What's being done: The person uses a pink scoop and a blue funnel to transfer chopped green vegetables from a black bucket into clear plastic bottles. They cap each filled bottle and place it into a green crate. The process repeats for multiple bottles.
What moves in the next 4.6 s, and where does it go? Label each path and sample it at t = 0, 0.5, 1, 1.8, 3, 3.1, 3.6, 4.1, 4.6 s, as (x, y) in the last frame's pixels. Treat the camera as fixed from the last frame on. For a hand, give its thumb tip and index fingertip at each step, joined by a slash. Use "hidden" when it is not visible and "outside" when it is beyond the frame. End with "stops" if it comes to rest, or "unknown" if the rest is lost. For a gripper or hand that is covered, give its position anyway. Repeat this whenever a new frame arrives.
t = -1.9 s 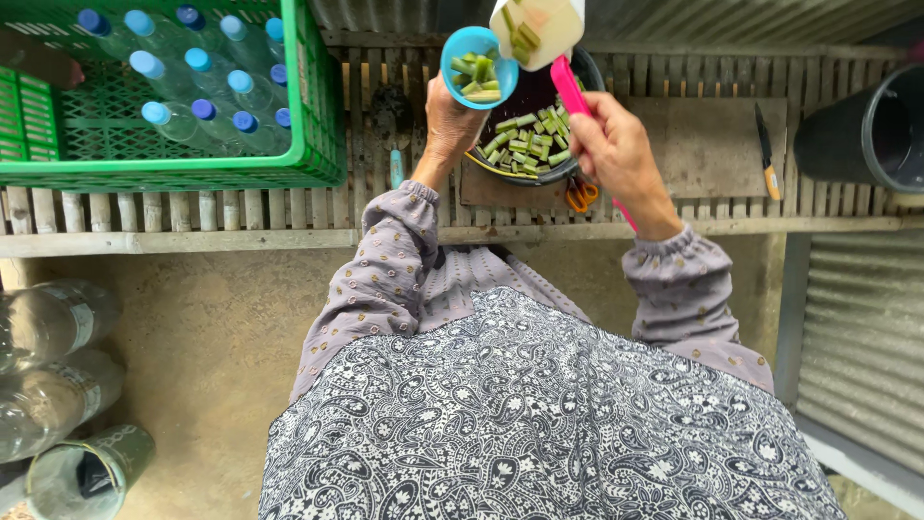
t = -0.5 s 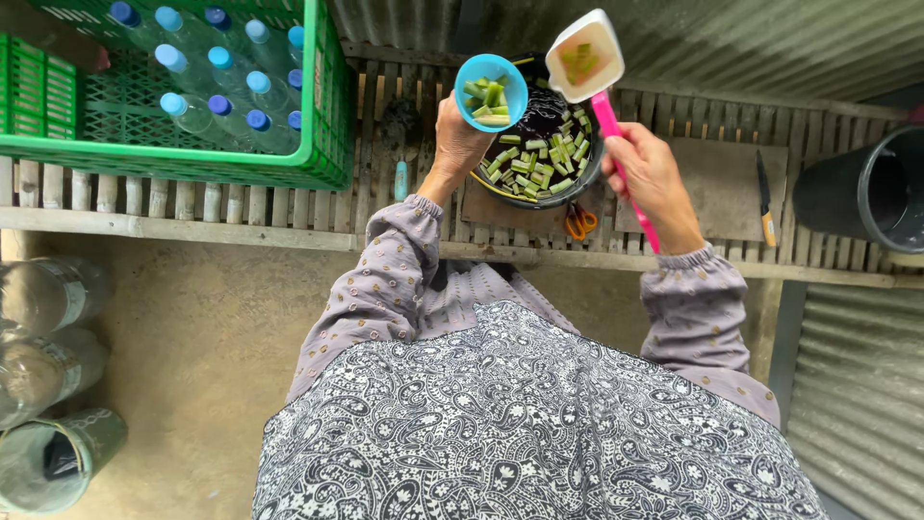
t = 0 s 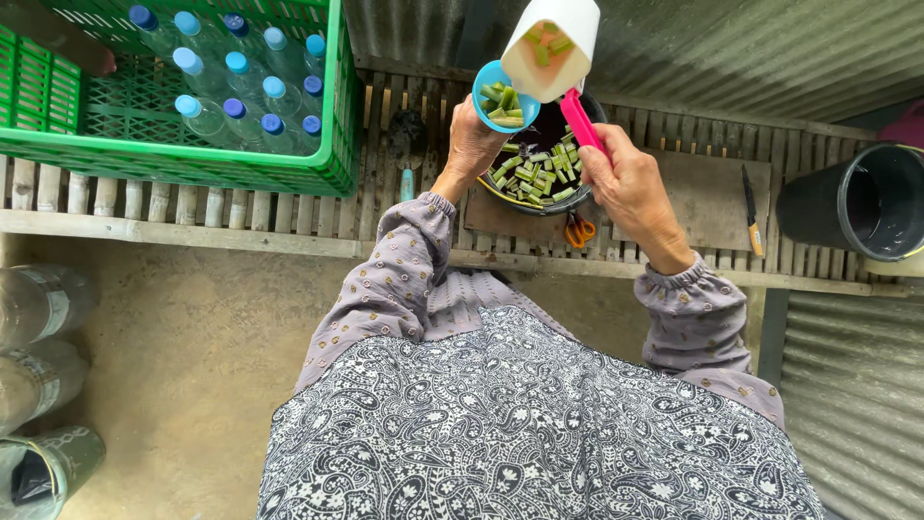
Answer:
right hand: (584, 150)/(581, 137) (570, 152)/(576, 133) (571, 153)/(577, 133) (572, 156)/(579, 134) (571, 159)/(580, 138) (572, 159)/(582, 136) (571, 158)/(583, 134) (569, 161)/(582, 136) (567, 166)/(580, 139)

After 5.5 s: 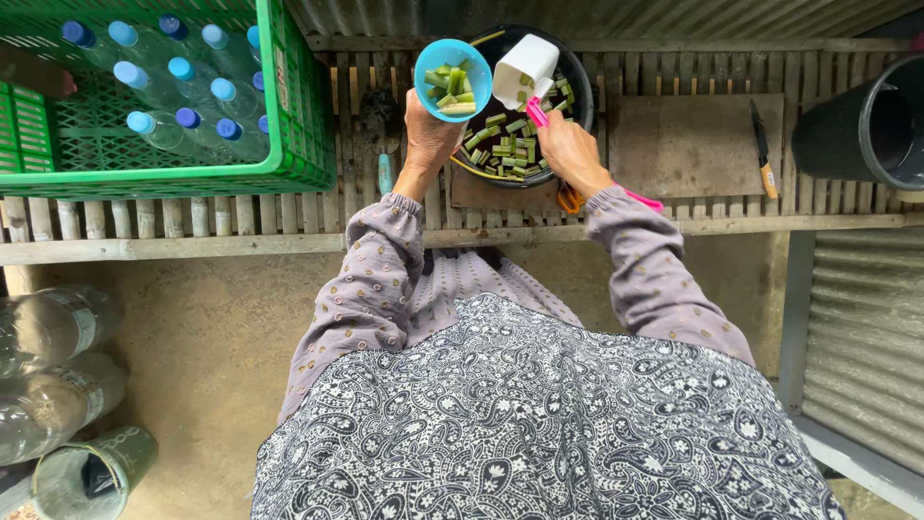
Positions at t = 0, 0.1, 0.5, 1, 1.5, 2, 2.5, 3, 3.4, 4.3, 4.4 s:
white scoop with pink handle: (527, 74) (524, 82) (519, 83) (553, 40) (509, 25) (495, 25) (493, 27) (494, 30) stops
blue funnel: (453, 81) (449, 83) (446, 84) (463, 75) (473, 68) (466, 73) stops
left hand: (473, 104)/(458, 88) (469, 107)/(453, 89) (467, 107)/(451, 88) (482, 97)/(464, 80) (492, 89)/(474, 73) stops
right hand: (545, 123)/(553, 124) (538, 128)/(547, 129) (535, 126)/(541, 128) (583, 116)/(575, 114) (559, 118)/(551, 107) (540, 125)/(543, 105) (539, 129)/(544, 105) (539, 131)/(544, 106) (538, 132)/(545, 108) stops

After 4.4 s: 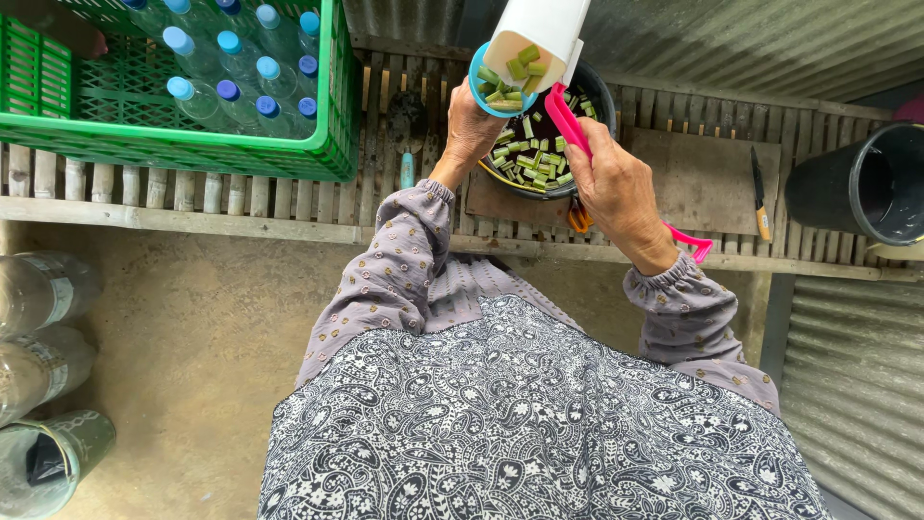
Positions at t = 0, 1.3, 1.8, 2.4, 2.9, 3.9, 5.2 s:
white scoop with pink handle: (540, 45) (542, 46) (545, 49) (566, 90) (546, 103) (537, 28) (524, 32)
blue funnel: (501, 85) (502, 88) (502, 88) (488, 87) (473, 88) (481, 73) (491, 77)
left hand: (523, 99)/(508, 83) (523, 102)/(512, 88) (524, 100)/(511, 85) (506, 115)/(492, 97) (496, 112)/(472, 87) (504, 92)/(488, 74) (513, 95)/(498, 78)
right hand: (567, 146)/(577, 122) (567, 151)/(581, 123) (568, 153)/(582, 125) (580, 144)/(578, 145) (552, 156)/(558, 150) (589, 113)/(576, 101) (570, 128)/(573, 104)

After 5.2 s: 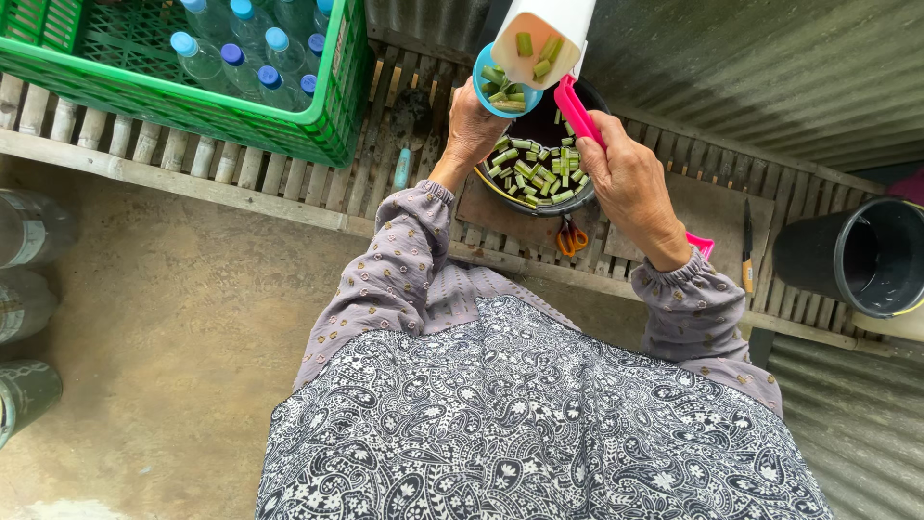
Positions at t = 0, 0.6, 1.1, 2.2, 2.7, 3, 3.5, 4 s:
white scoop with pink handle: (547, 42) (547, 45) (549, 44) (547, 45) (547, 47) (546, 47) (549, 47) (572, 87)
left hand: (525, 104)/(512, 86) (524, 105)/(510, 86) (526, 107)/(513, 89) (524, 107)/(512, 87) (526, 107)/(515, 89) (526, 106)/(513, 88) (524, 107)/(511, 88) (511, 114)/(500, 101)
right hand: (581, 140)/(585, 117) (580, 145)/(584, 119) (580, 142)/(584, 119) (581, 146)/(586, 119) (579, 147)/(585, 120) (579, 147)/(587, 120) (580, 148)/(586, 120) (589, 150)/(584, 145)

